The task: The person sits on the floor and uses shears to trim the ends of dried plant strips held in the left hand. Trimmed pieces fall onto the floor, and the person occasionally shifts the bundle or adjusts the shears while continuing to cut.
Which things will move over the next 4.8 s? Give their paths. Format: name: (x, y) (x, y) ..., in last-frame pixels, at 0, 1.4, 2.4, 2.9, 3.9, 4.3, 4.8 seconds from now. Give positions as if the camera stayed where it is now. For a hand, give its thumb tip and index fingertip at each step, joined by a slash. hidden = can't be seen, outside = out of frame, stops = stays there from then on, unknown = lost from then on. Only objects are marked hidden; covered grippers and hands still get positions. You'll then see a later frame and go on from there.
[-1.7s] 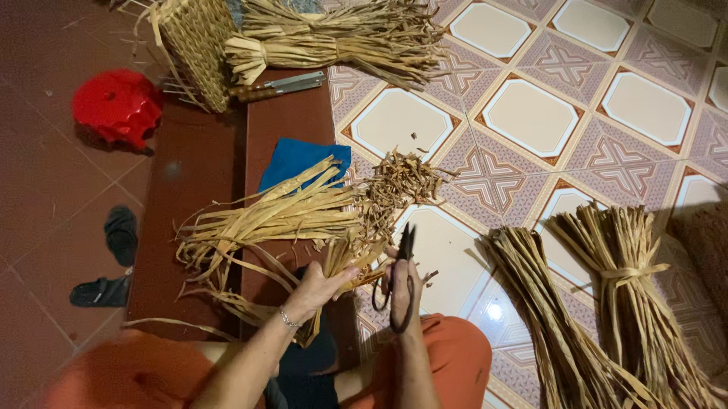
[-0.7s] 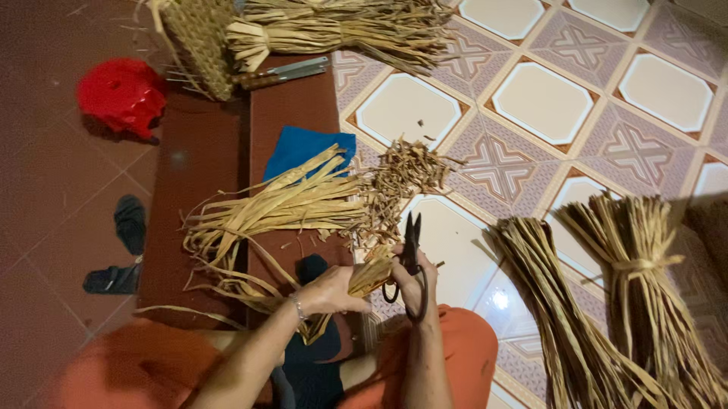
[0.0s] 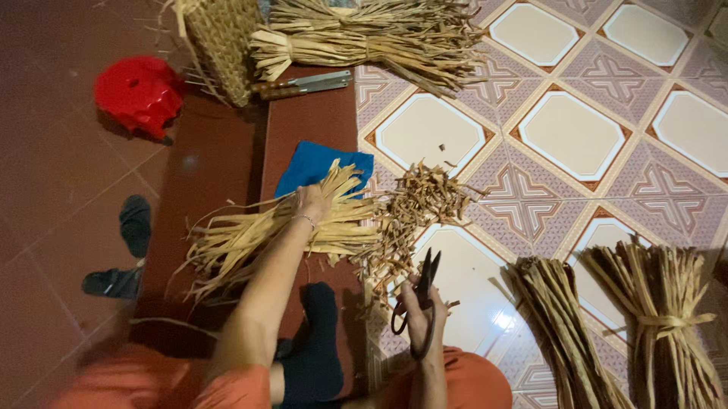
black metal shears: (422, 295) (393, 275) (398, 279) (397, 275) (406, 276) (419, 284) (397, 278)
small bunch of dried plant strips: (307, 207) (346, 269) (313, 192) (317, 198) (354, 272) (353, 272) (350, 264)
left hand: (339, 190)/(326, 186) (372, 266)/(355, 261) (336, 183)/(323, 178) (344, 191)/(334, 193) (381, 272)/(380, 266) (375, 265)/(374, 265) (374, 267)/(372, 256)
right hand: (407, 287)/(408, 279) (395, 283)/(386, 292) (417, 281)/(395, 283) (413, 281)/(393, 282) (408, 287)/(394, 273) (429, 292)/(408, 270) (393, 286)/(389, 265)

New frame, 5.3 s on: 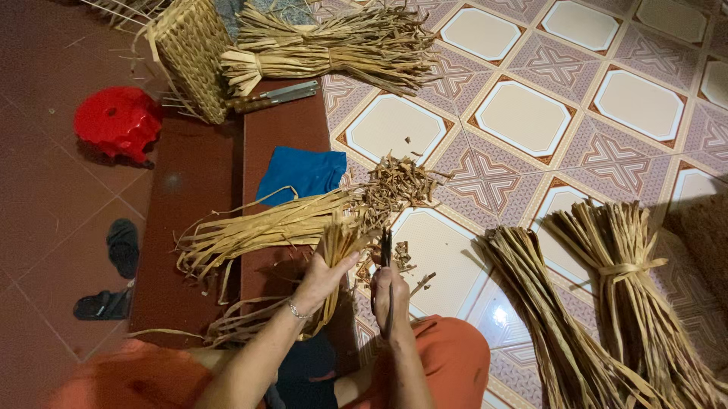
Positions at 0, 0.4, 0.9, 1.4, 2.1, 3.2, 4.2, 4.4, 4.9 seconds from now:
small bunch of dried plant strips: (336, 259) (338, 263) (329, 261) (332, 262) (326, 262) (298, 217) (335, 263) (336, 264) (259, 205)
left hand: (357, 256)/(351, 242) (358, 261)/(357, 256) (353, 259)/(351, 249) (354, 259)/(352, 250) (342, 257)/(342, 265) (319, 205)/(312, 202) (356, 265)/(351, 263) (357, 265)/(352, 270) (280, 190)/(273, 192)
right hand: (388, 270)/(373, 269) (374, 271)/(371, 257) (377, 271)/(370, 251) (372, 272)/(365, 268) (394, 268)/(371, 272) (382, 272)/(376, 275) (383, 267)/(377, 274) (382, 270)/(370, 274) (400, 269)/(385, 273)

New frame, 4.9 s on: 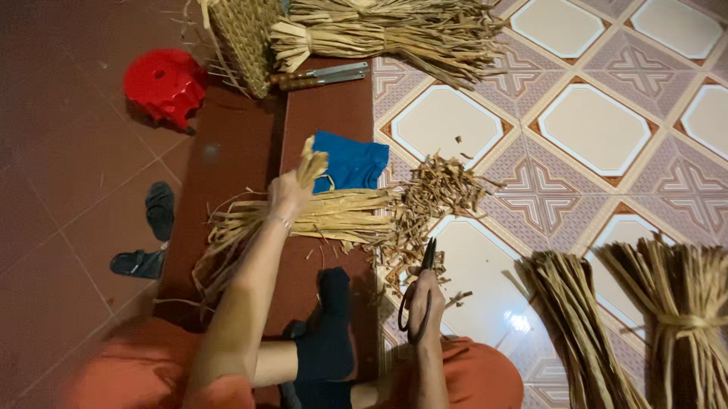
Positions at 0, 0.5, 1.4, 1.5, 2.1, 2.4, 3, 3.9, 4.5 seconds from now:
black metal shears: (424, 275) (412, 277) (447, 281) (444, 279) (429, 273) (391, 279) (395, 308) stops
small bunch of dried plant strips: (293, 189) (310, 196) (356, 263) (359, 261) (366, 258) (260, 169) (312, 131) (320, 219) (367, 254)
left hand: (316, 176)/(309, 176) (328, 187)/(332, 180) (372, 275)/(357, 275) (376, 273)/(368, 266) (377, 263)/(374, 255) (286, 177)/(278, 157) (348, 137)/(342, 147) (220, 177)/(229, 180) (376, 293)/(385, 221)
right hand: (430, 275)/(412, 275) (411, 282)/(401, 286) (429, 271)/(439, 259) (425, 270)/(437, 258) (424, 261)/(422, 252) (389, 280)/(403, 266) (354, 283)/(408, 193) (411, 223)/(412, 220) (385, 261)/(384, 247)

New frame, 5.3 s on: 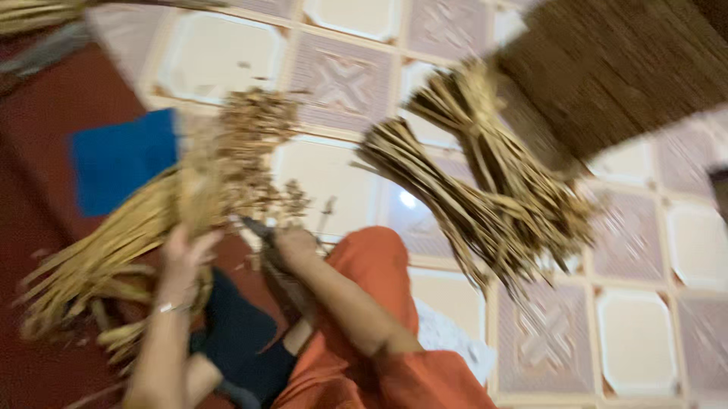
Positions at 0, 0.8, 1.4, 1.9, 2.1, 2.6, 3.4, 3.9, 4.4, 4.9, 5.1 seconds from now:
black metal shears: (267, 239) (268, 227) (297, 211) (303, 212) (307, 209) (269, 227) (267, 230) (272, 232) (265, 231) (288, 217) (286, 218)
small bunch of dried plant strips: (198, 216) (151, 207) (202, 227) (210, 228) (211, 227) (220, 217) (228, 213) (234, 212) (239, 213) (246, 216) (244, 217)
left hand: (215, 234)/(205, 220) (169, 224)/(155, 218) (214, 225)/(215, 230) (223, 230)/(218, 242) (222, 227)/(221, 237) (225, 211)/(235, 220) (239, 211)/(247, 224) (244, 210)/(247, 223) (252, 213)/(255, 218) (260, 221)/(262, 224) (258, 223)/(256, 216)
right hand: (274, 243)/(278, 227) (249, 227)/(248, 208) (315, 208)/(288, 193) (313, 212)/(296, 198) (315, 207)/(300, 200) (274, 249)/(275, 205) (273, 247)/(273, 210) (282, 240)/(276, 222) (271, 248)/(273, 213) (296, 225)/(286, 208) (290, 231)/(282, 205)

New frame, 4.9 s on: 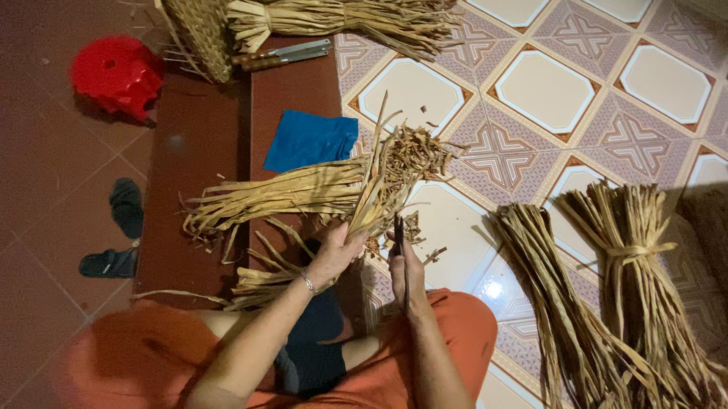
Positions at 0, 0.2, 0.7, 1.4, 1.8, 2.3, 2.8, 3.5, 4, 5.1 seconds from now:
black metal shears: (399, 244) (398, 245) (390, 243) (418, 245) (417, 238) (412, 242) (411, 240) (378, 247) (396, 241) (417, 244)
small bunch of dried plant strips: (357, 225) (356, 225) (361, 227) (335, 222) (338, 224) (335, 221) (335, 229) (302, 233) (293, 240) (303, 235)
left hand: (366, 235)/(365, 237) (364, 235)/(364, 228) (365, 241)/(364, 231) (344, 235)/(340, 240) (347, 239)/(345, 238) (343, 239)/(343, 234) (342, 244)/(342, 239) (304, 251)/(306, 249) (294, 263)/(297, 257) (309, 236)/(312, 236)
right hand: (395, 254)/(392, 235) (389, 257)/(392, 231) (388, 257)/(389, 241) (419, 247)/(412, 229) (418, 247)/(411, 238) (404, 249)/(412, 230) (409, 248)/(408, 237) (396, 238)/(359, 241) (417, 231)/(380, 225) (426, 242)/(404, 229)

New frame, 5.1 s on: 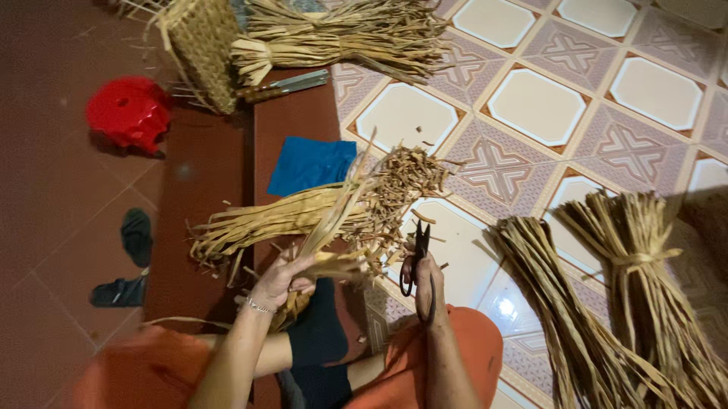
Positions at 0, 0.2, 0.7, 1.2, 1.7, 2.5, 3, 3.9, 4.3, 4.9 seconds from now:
black metal shears: (420, 261) (413, 254) (405, 261) (407, 262) (423, 256) (418, 257) (413, 257) (432, 254) (427, 263) (392, 263)
small bunch of dried plant strips: (307, 257) (325, 264) (334, 274) (336, 279) (330, 270) (341, 272) (343, 277) (348, 275) (359, 237) (377, 243)
left hand: (312, 257)/(316, 258) (327, 271)/(331, 272) (335, 282)/(334, 286) (338, 284)/(333, 292) (328, 278)/(331, 282) (341, 279)/(340, 285) (344, 285)/(342, 288) (349, 283)/(349, 286) (367, 246)/(364, 236) (377, 261)/(380, 237)
right hand: (428, 258)/(407, 246) (420, 258)/(401, 244) (421, 254)/(392, 250) (414, 261)/(396, 269) (427, 259)/(412, 243) (411, 267)/(420, 244) (410, 268)/(412, 253) (433, 255)/(421, 251) (417, 270)/(425, 245) (378, 275)/(392, 247)

